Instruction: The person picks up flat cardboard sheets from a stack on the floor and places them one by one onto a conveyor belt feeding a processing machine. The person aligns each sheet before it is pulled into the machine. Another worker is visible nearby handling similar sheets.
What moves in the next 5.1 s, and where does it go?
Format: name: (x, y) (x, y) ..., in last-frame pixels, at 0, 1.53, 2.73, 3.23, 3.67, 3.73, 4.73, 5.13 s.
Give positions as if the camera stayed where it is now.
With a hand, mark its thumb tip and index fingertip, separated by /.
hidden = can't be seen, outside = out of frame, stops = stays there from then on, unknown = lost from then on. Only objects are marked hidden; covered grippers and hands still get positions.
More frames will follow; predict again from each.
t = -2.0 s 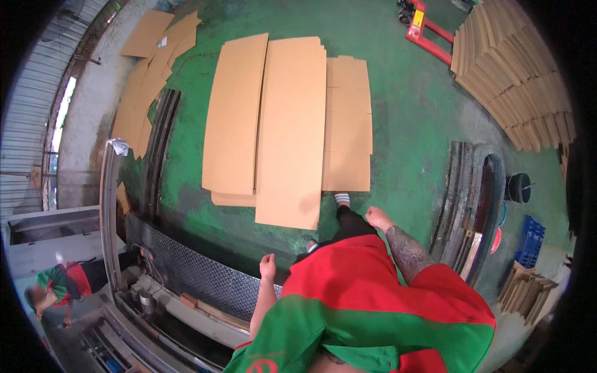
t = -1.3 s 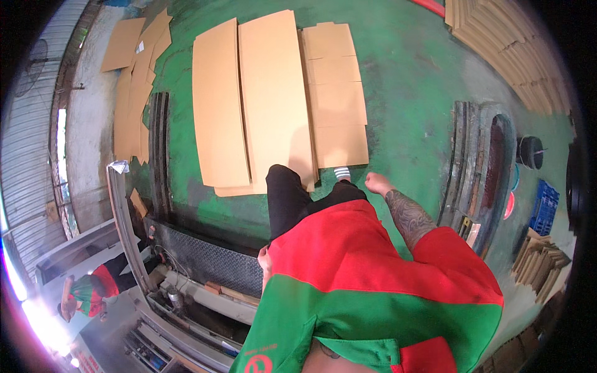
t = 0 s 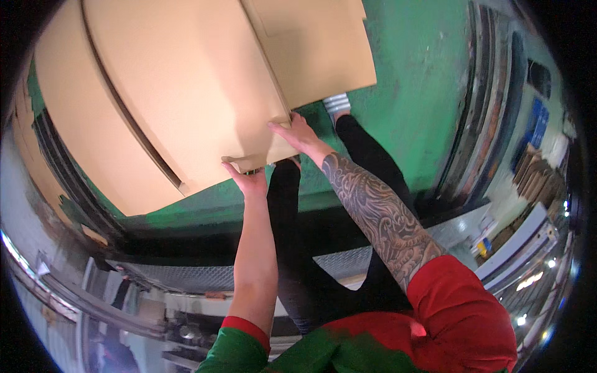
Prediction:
bundle of flat brown cardboard sheets: (191, 70) (189, 74) (92, 349) (272, 361) (174, 360) outside outside outside
left hand: (221, 165)/(236, 152) (236, 164)/(250, 152) outside outside (402, 335)/(374, 320) (395, 335)/(364, 318) (398, 299)/(375, 303) (447, 290)/(430, 291)
right hand: (268, 126)/(290, 115) (263, 49)/(276, 44) (259, 26)/(263, 46) outside/(231, 17) unknown

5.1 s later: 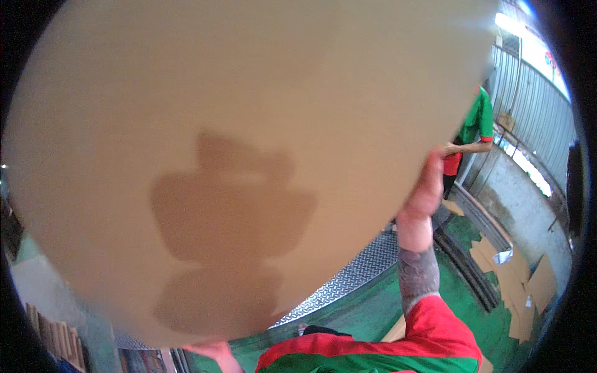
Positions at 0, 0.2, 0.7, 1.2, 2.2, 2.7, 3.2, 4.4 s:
bundle of flat brown cardboard sheets: (243, 149) (198, 141) (250, 155) (268, 155) (272, 104) (261, 111) (256, 104) (256, 130)
left hand: (183, 344)/(188, 323) (168, 350)/(165, 332) (131, 285)/(129, 276) unknown
right hand: (438, 163)/(415, 135) (365, 123)/(335, 105) (316, 173)/(299, 166) (321, 160)/(321, 162) (298, 90)/(302, 91) (307, 107)/(302, 92) (299, 100)/(300, 87) (298, 106)/(292, 88)

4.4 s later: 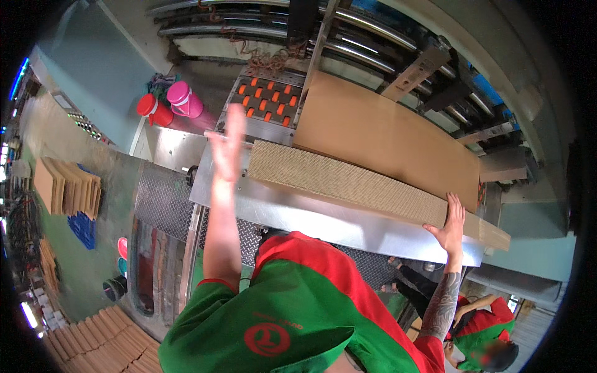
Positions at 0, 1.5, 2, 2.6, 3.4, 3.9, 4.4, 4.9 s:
left hand: (190, 138)/(216, 106) (204, 162)/(228, 125) (194, 159)/(215, 119) (198, 143)/(224, 106) (206, 134)/(235, 105) (213, 141)/(245, 113) (218, 154)/(242, 119) (214, 155)/(238, 117)

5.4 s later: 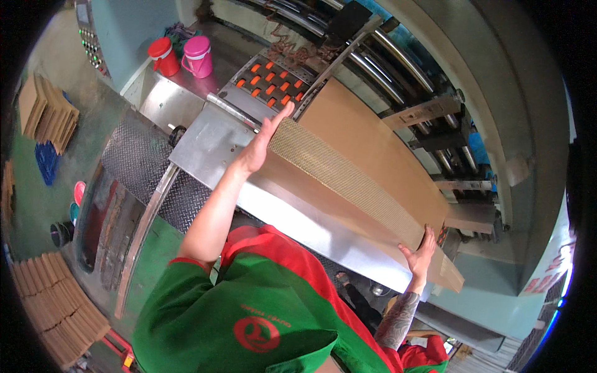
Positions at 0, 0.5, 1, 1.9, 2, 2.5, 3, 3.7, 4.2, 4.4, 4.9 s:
left hand: (255, 117)/(283, 103) (254, 129)/(271, 106) (238, 106)/(260, 88) (251, 93)/(280, 82) (254, 94)/(282, 84) (246, 94)/(278, 82) (244, 111)/(268, 88) (236, 113)/(261, 90) (248, 107)/(276, 89) (252, 106)/(279, 90) (249, 122)/(275, 101)

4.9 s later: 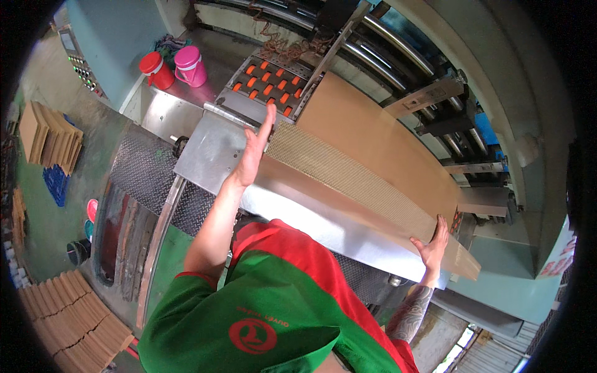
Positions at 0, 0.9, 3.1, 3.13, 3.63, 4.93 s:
bundle of flat brown cardboard sheets: (364, 188) (369, 191) (405, 215) (405, 215) (396, 212) (415, 221)
left hand: (241, 131)/(268, 105) (274, 124)/(295, 124) (316, 128)/(309, 126) (315, 128)/(308, 126) (320, 143)/(315, 131) (294, 125)/(296, 119)
right hand: (410, 240)/(440, 216) (413, 238)/(440, 214) (317, 165)/(332, 140) (314, 167)/(331, 138) (308, 165)/(319, 138) (442, 228)/(445, 222)

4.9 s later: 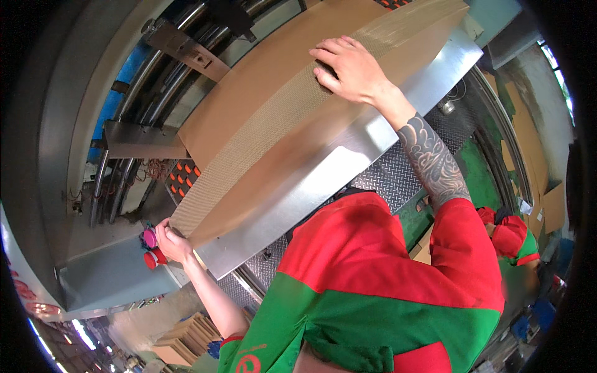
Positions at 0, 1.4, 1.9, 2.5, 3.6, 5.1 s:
bundle of flat brown cardboard sheets: (298, 112) (294, 119) (293, 120) (293, 120) (289, 123) (279, 136)
left hand: (167, 229)/(168, 221) (167, 228)/(169, 220) (167, 226)/(170, 219) (168, 226)/(169, 219) (172, 225)/(171, 219) (160, 243)/(155, 235)
right hand: (317, 70)/(319, 56) (318, 62)/(326, 60) (319, 60)/(325, 58) (319, 60)/(326, 58) (321, 60)/(327, 58) (291, 70)/(297, 60)

